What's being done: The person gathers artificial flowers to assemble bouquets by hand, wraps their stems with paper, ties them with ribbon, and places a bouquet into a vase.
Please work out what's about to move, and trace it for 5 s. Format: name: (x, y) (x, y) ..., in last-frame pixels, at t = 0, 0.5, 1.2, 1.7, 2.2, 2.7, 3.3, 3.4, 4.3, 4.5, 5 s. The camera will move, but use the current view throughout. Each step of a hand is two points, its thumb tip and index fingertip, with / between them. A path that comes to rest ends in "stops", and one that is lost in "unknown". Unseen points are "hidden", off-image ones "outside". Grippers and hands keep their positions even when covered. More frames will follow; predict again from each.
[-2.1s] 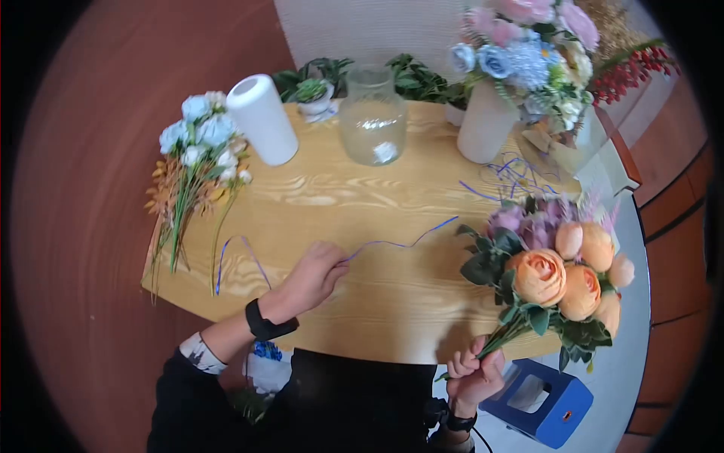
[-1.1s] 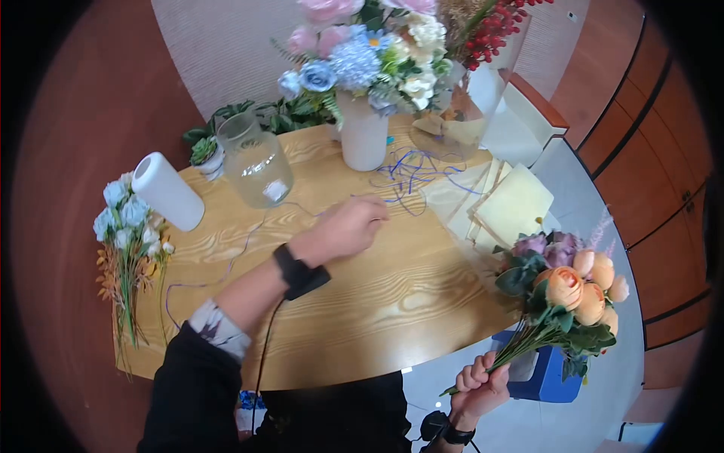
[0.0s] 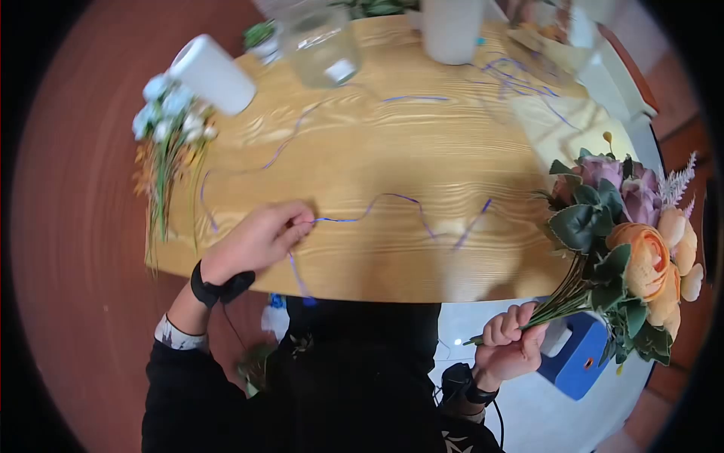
bouquet of peach and purple artificial flowers: (617, 255) (530, 211) (432, 194) (387, 187) (337, 183) (292, 177) (288, 192) (285, 190) (282, 240) (246, 236) (296, 192)
shorter blue ribbon: (368, 210) (316, 219) hidden hidden hidden (355, 331) (366, 269) (353, 259) hidden hidden hidden
left hand: (312, 229)/(310, 225) (311, 246)/(308, 226) (337, 265)/(343, 240) (335, 287)/(359, 244) (271, 327)/(335, 294) (334, 280)/(335, 262) (338, 225)/(333, 219) (336, 231)/(333, 222) (294, 280)/(303, 260) (300, 277)/(307, 260) (301, 271)/(306, 261)
right hand: (547, 324)/(520, 325) (447, 352)/(424, 347) (398, 320)/(374, 314) (390, 313)/(360, 322) (358, 300)/(335, 315) (319, 281)/(302, 303) (316, 254)/(312, 244) (315, 258)/(313, 251) (305, 317)/(293, 277) (295, 327)/(308, 264) (319, 301)/(344, 239)

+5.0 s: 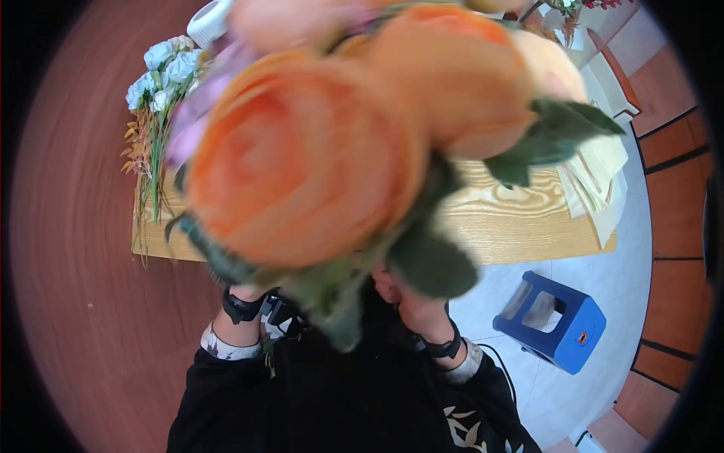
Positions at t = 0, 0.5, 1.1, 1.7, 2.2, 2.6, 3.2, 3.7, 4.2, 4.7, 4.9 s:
bouquet of peach and purple artificial flowers: (368, 142) (395, 128) (369, 125) (325, 141) (371, 176) (351, 196) (372, 182) (390, 186) (363, 130) (340, 136) (347, 172)
shorter blue ribbon: hidden (439, 240) (412, 283) (411, 267) hidden hidden hidden hidden (362, 270) (409, 251) (407, 251)
left hand: (346, 236)/(348, 226) (352, 246)/(354, 248) (409, 256)/(418, 264) (481, 366)/(510, 316) (476, 157)/(492, 174) (367, 190)/(406, 194) (321, 189)/(371, 182) (307, 214)/(341, 228) (415, 259)/(413, 265) (340, 313)/(346, 297) (276, 287)/(296, 275)
right hand: (397, 254)/(410, 194) (418, 239)/(405, 211) (386, 252)/(387, 231) (371, 257)/(370, 250) (406, 254)/(377, 271) (396, 266)/(369, 288) (413, 254)/(383, 271) (414, 248)/(385, 251) (370, 260)/(378, 241) (392, 246)/(372, 254) (383, 243)/(364, 269)

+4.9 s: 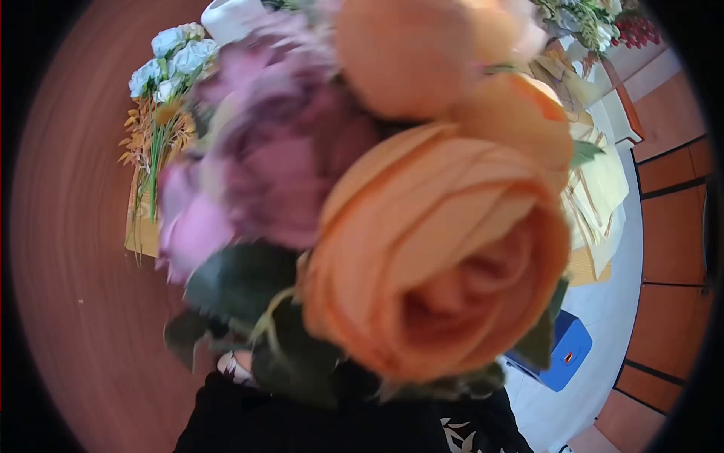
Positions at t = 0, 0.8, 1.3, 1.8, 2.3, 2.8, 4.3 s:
bouquet of peach and purple artificial flowers: (368, 198) (395, 145) (368, 144) (377, 168) (385, 190) (397, 152) (402, 146)
shorter blue ribbon: (423, 284) (414, 283) (424, 260) (414, 264) (405, 267) (396, 269) (394, 244)
left hand: (283, 307)/(303, 295) (376, 286)/(373, 297) (431, 324)/(452, 298) (347, 253)/(363, 240) (333, 251)/(350, 227) (348, 252)/(340, 253) (352, 232)/(364, 226)
right hand: (400, 276)/(378, 298) (407, 262)/(393, 264) (399, 256)/(385, 254) unknown

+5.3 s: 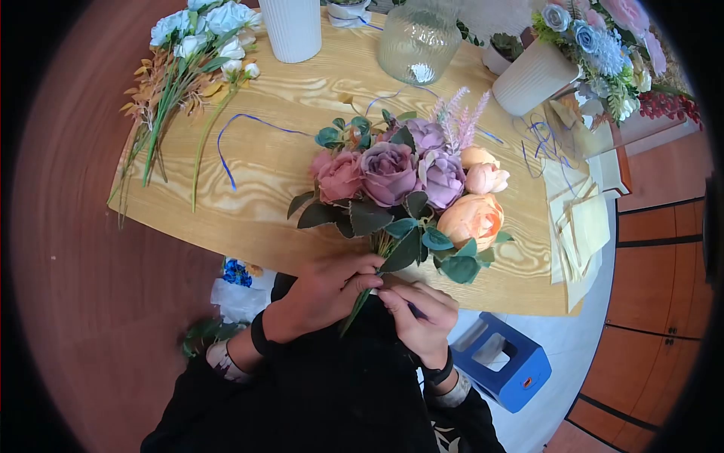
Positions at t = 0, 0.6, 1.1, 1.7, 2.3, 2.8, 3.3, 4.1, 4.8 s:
bouquet of peach and purple artificial flowers: (402, 198) (405, 203) (406, 206) (407, 211) (404, 213) (403, 218) (408, 198) (413, 202) (416, 204)
left hand: (372, 281)/(384, 265) (365, 289)/(372, 278) (370, 284)/(370, 277) (363, 291)/(370, 284) (368, 299)/(379, 290) (363, 300)/(375, 293) (353, 270)/(366, 284) (367, 269)/(375, 270) (370, 298)/(384, 276)
right hand: (386, 292)/(392, 290) (372, 293)/(375, 283) (380, 289)/(382, 281) (382, 291)/(380, 287) (387, 292)/(387, 288) (393, 294)/(393, 294) (425, 295)/(413, 306) (388, 292)/(399, 297) (388, 290)/(391, 284)

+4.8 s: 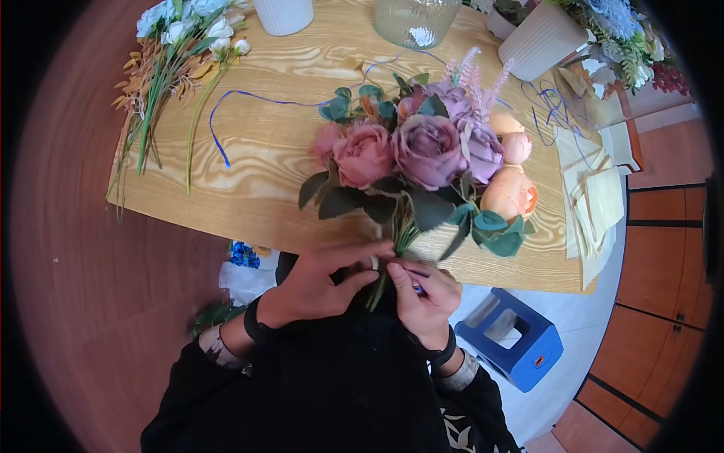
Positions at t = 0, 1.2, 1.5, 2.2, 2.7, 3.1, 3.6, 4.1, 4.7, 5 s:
bouquet of peach and purple artificial flowers: (421, 170) (419, 182) (421, 185) (416, 184) (414, 188) (419, 195) (411, 220) (426, 168) (436, 130) (474, 147)
shorter blue ribbon: (396, 267) (394, 263) (388, 261) (387, 265) (373, 270) (381, 257) (370, 287) hidden hidden hidden
left hand: (374, 275)/(388, 250) (388, 274)/(390, 265) (386, 265)/(387, 257) (371, 282)/(373, 275) (364, 276)/(369, 267) (361, 280)/(381, 270) (354, 283)/(350, 266) (381, 249)/(385, 203) (408, 162)/(417, 102) (343, 150)/(348, 103)
right hand: (393, 266)/(396, 259) (369, 294)/(399, 249) (398, 269)/(401, 254) (387, 269)/(391, 263) (382, 274)/(383, 270) (386, 277)/(383, 270) (407, 287)/(404, 272) unknown

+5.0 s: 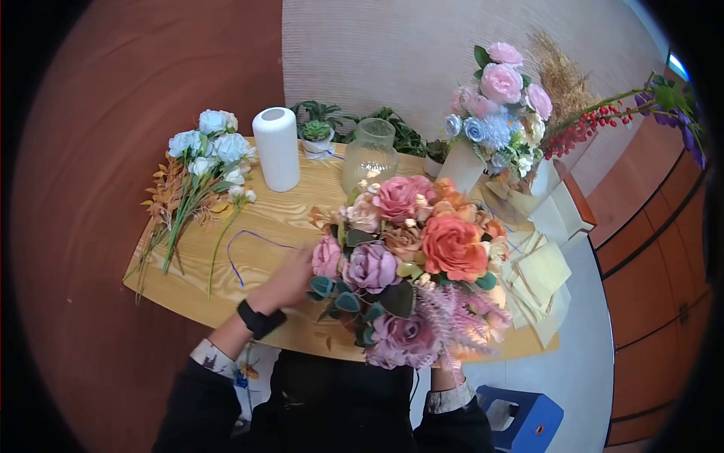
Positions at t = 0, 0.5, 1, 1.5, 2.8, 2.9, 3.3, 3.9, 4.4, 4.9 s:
bouquet of peach and purple artificial flowers: (407, 266) (422, 267) (399, 284) (387, 295) (392, 289) (392, 288) (391, 282) (386, 267) (387, 280) (325, 240)
left hand: (324, 277)/(326, 247) (332, 274)/(338, 246) (361, 310)/(364, 280) (359, 308)/(360, 279) (348, 302)/(345, 273) (344, 303)/(340, 273) (341, 302)/(336, 275) (317, 293)/(308, 278) (311, 269)/(307, 266) (282, 306)/(278, 312)
right hand: (399, 294)/(389, 277) (412, 298)/(403, 282) (402, 309)/(392, 295) (415, 356)/(404, 343) (366, 323)/(352, 314) (367, 320)/(353, 311) (357, 314)/(344, 305) (387, 303)/(372, 296) (371, 311)/(357, 305) (431, 288)/(432, 274)

